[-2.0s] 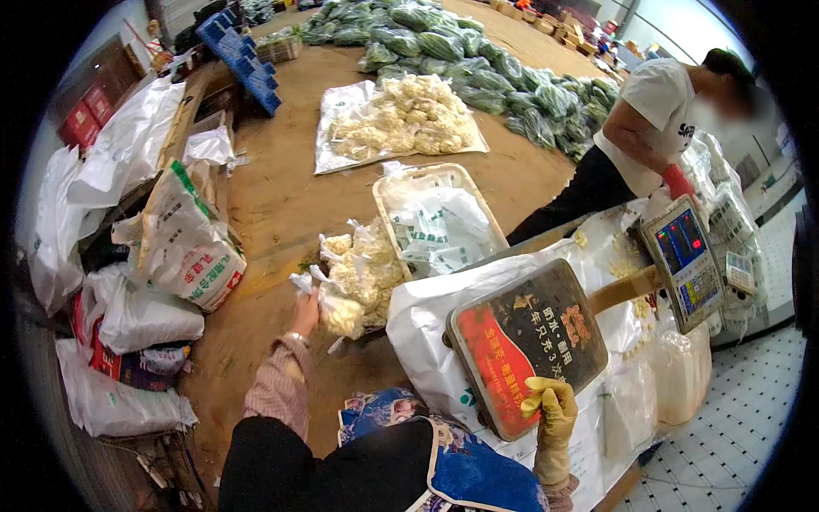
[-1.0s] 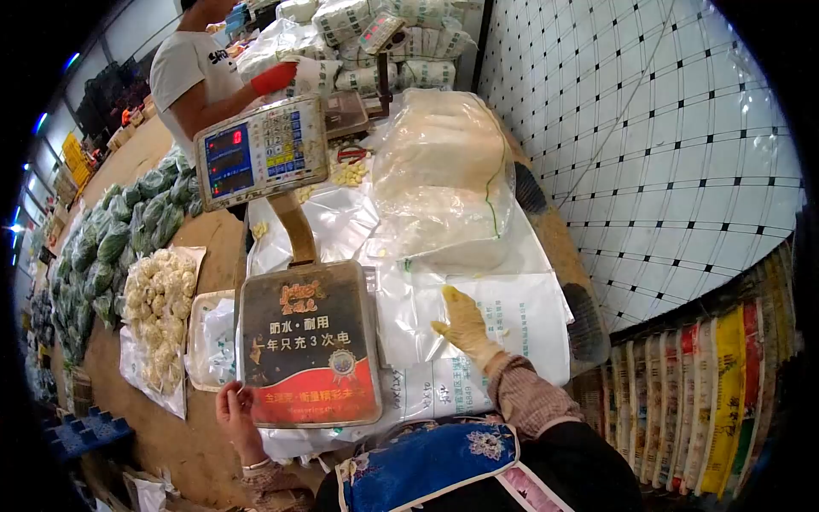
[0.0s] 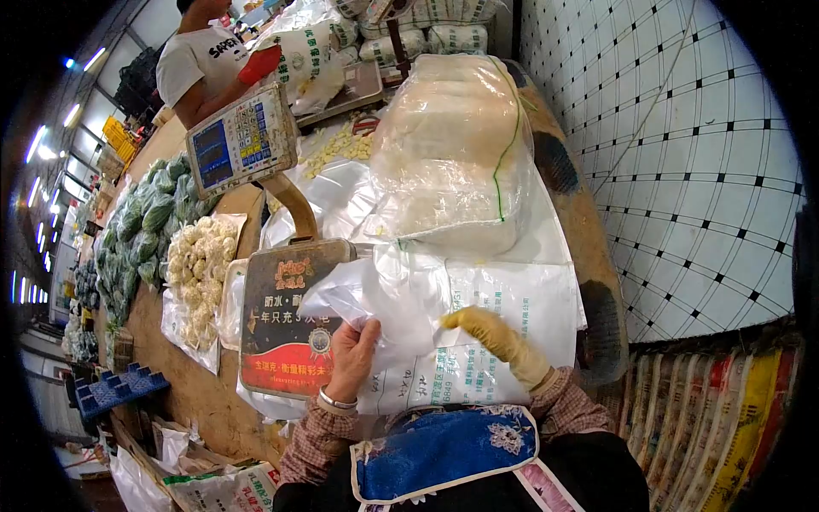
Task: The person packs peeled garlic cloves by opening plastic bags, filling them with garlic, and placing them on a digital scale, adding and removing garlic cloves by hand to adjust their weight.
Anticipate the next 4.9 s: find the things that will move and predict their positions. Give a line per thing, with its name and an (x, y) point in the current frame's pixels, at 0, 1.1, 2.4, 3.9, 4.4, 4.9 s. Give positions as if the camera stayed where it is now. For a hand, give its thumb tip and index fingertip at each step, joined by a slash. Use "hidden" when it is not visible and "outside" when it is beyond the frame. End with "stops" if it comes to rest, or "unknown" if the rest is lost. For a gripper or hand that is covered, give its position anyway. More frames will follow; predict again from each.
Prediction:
thin clear plastic bag: (377, 305) (370, 327) (300, 360) (300, 332) (294, 343) (294, 343)
large clear plastic sack with green stitching: (450, 156) (450, 156) (450, 156) (450, 156) (452, 137) (454, 125)
left hand: (372, 322)/(378, 323) (323, 347)/(322, 348) (249, 390)/(263, 374) (289, 358)/(284, 343) (443, 218)/(446, 199) (415, 210)/(404, 203)
right hand: (454, 319)/(450, 319) (399, 324)/(400, 324) (352, 300)/(345, 281) (311, 254)/(304, 256) (403, 221)/(407, 186) (408, 177)/(416, 173)

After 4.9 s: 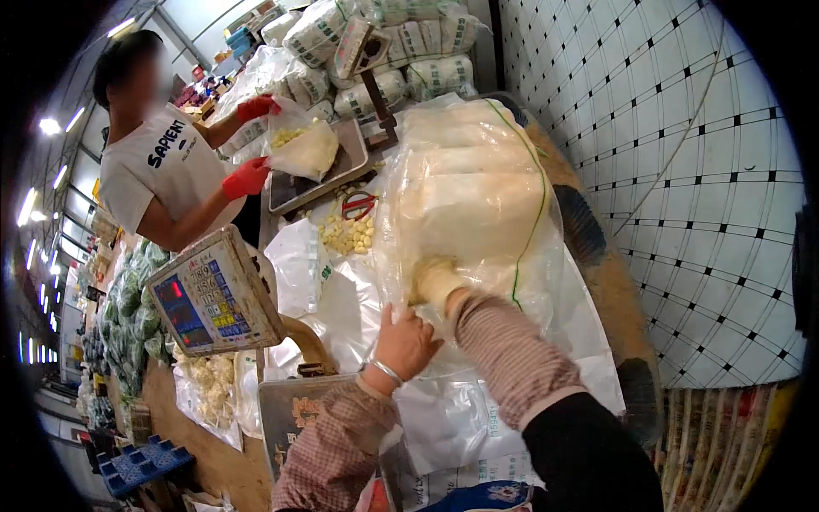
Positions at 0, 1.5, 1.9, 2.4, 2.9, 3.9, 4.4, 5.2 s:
white green-printed bag of peeled garlic: hidden (496, 492) (520, 510) outside (512, 510) (535, 509) (527, 507) (518, 504)
large clear plastic sack with green stitching: (467, 211) (494, 275) stops
left hand: (439, 342)/(425, 333) (468, 484)/(474, 461) (487, 490)/(490, 476) (482, 496)/(480, 492) (486, 478)/(486, 478) (518, 471)/(511, 468) (506, 476)/(504, 473) (493, 481)/(496, 473)
right hand: (421, 287)/(428, 276) (554, 464)/(578, 448) (574, 457)/(595, 433) (523, 477)/(522, 473) (499, 470)/(504, 465) (542, 469)/(540, 458) (523, 465)/(530, 457) (521, 453)/(522, 452)

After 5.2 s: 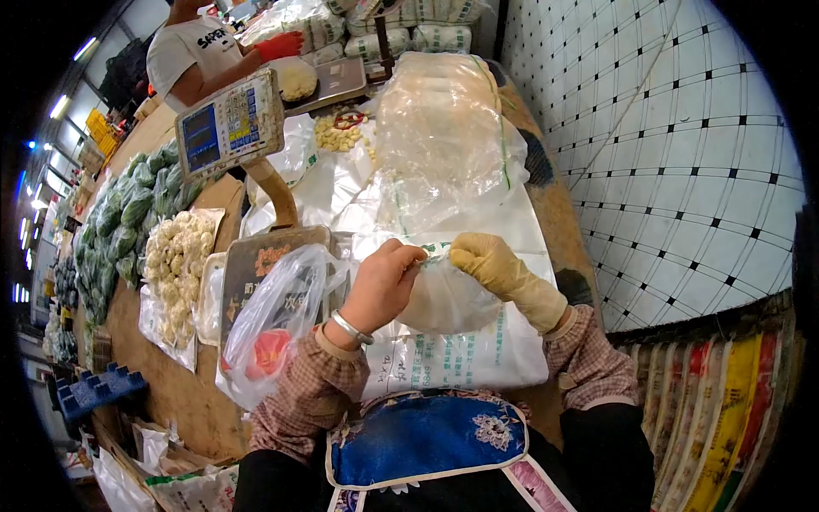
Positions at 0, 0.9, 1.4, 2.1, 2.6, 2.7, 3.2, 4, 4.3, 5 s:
white green-printed bag of peeled garlic: (445, 292) (449, 299) (434, 282) (428, 282) (412, 282) (412, 282) (442, 277) (433, 275) (433, 275) (436, 294)
left hand: (423, 268)/(426, 257) (430, 286)/(428, 286) (415, 260)/(419, 265) (397, 302)/(406, 294) (366, 255)/(363, 260) (375, 262)/(373, 280) (390, 295)/(377, 299) (382, 258)/(380, 279) (390, 261)/(386, 282) (294, 323)/(281, 308)
right hand: (451, 256)/(453, 261) (437, 269)/(439, 273) (453, 242)/(453, 247) (453, 245)/(453, 249) (436, 240)/(444, 232) (400, 263)/(413, 235) (384, 309)/(384, 307) (478, 247)/(497, 220) (451, 286)/(471, 218) (472, 250)/(466, 238)

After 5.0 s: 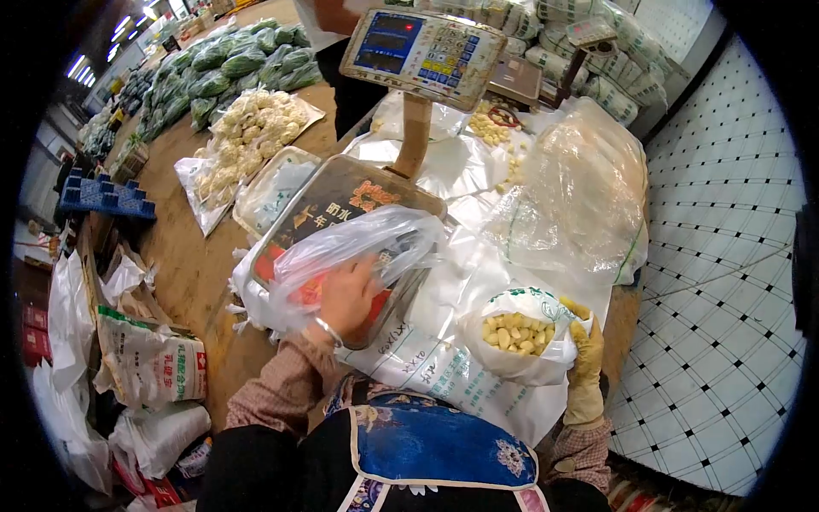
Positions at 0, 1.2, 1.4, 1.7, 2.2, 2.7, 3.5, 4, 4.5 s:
thin clear plastic bag: (348, 260) (331, 243) (319, 231) (280, 235) stops
white green-printed bag of peeled garlic: (518, 335) (356, 318) (319, 283) (328, 265) (317, 260) (360, 272) (362, 266) (370, 267) (371, 268)
left hand: (375, 279)/(371, 256) (310, 218)/(308, 223) (304, 215)/(308, 223) (281, 200)/(283, 201) (320, 286)/(346, 311) (341, 289)/(354, 284) (309, 239)/(302, 202) (357, 302)/(352, 289) (338, 277)/(362, 280)
right hand: (575, 322)/(571, 306) (435, 281)/(427, 266) (369, 211)/(367, 201) (348, 174)/(343, 168) (324, 185)/(320, 184) (345, 223)/(340, 212) (370, 213)/(367, 205) (374, 207)/(375, 193) (378, 216)/(389, 217)

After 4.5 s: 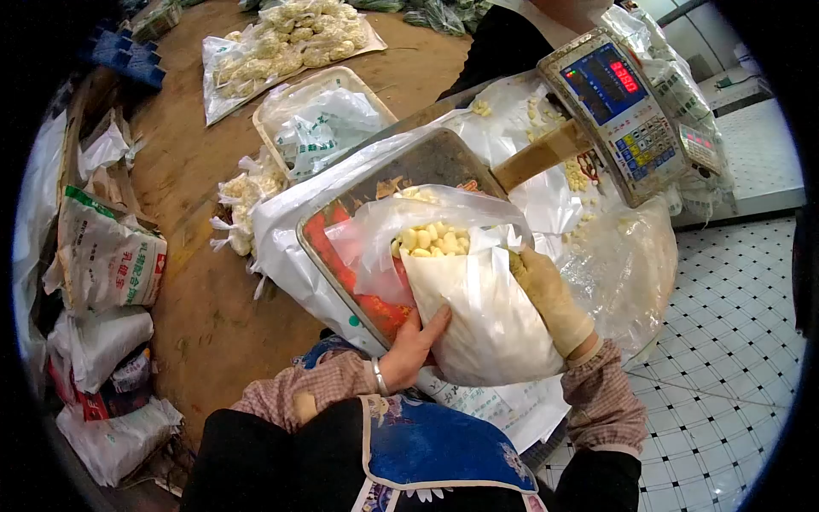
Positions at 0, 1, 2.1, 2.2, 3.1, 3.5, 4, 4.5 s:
white green-printed bag of peeled garlic: (476, 305) (486, 308) (488, 327) (486, 333) (536, 380) (542, 393) (494, 333) (486, 311)
left hand: (444, 305)/(446, 301) (437, 273)/(480, 289) (450, 286)/(483, 294) (451, 292)/(481, 298) (472, 333)/(495, 318) (465, 393)/(510, 335) (447, 297)/(490, 315) (444, 295)/(481, 305)
right hand: (507, 254)/(505, 252) (520, 224)/(526, 219) (548, 244)/(546, 240) (545, 252)/(541, 248) (627, 327)/(612, 332) (682, 404)/(686, 376) (510, 146)/(500, 162) (518, 138)/(506, 148)

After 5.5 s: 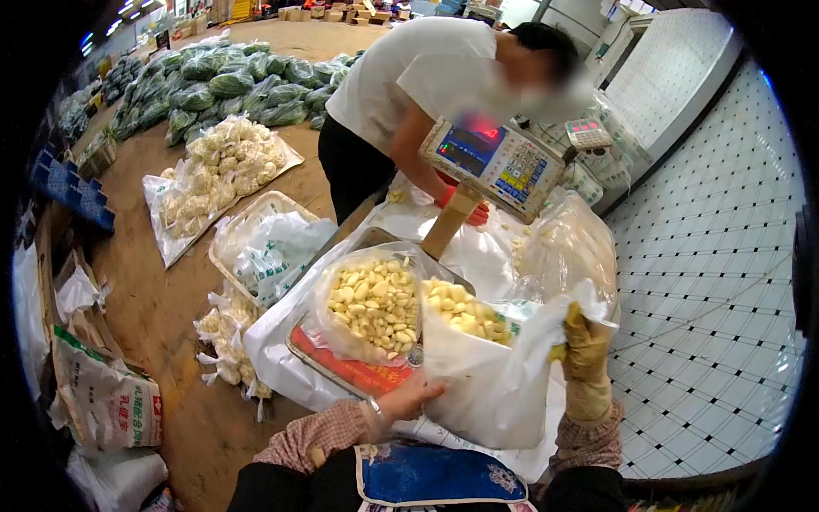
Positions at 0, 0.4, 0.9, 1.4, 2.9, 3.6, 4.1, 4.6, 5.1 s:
thin clear plastic bag: (371, 302) (371, 302) (371, 302) (371, 302) (367, 303) (390, 296) (390, 324) stops
white green-printed bag of peeled garlic: (490, 365) (537, 353) (539, 359) (537, 352) (526, 360) stops
left hand: (451, 386)/(457, 363) (517, 317)/(507, 306) (506, 340)/(494, 335) (515, 344)/(505, 346) (323, 332)/(320, 326) (329, 312)/(331, 297) (352, 354)/(348, 322) (352, 356)/(350, 328) (352, 349)/(341, 313)
right hand: (568, 306)/(564, 299) (579, 348)/(576, 344) (619, 357)/(622, 343) (511, 338)/(515, 330) (349, 295)/(341, 282) (507, 249)/(504, 245) (532, 360)/(530, 360) (523, 339)/(524, 336) (513, 343)/(509, 338)

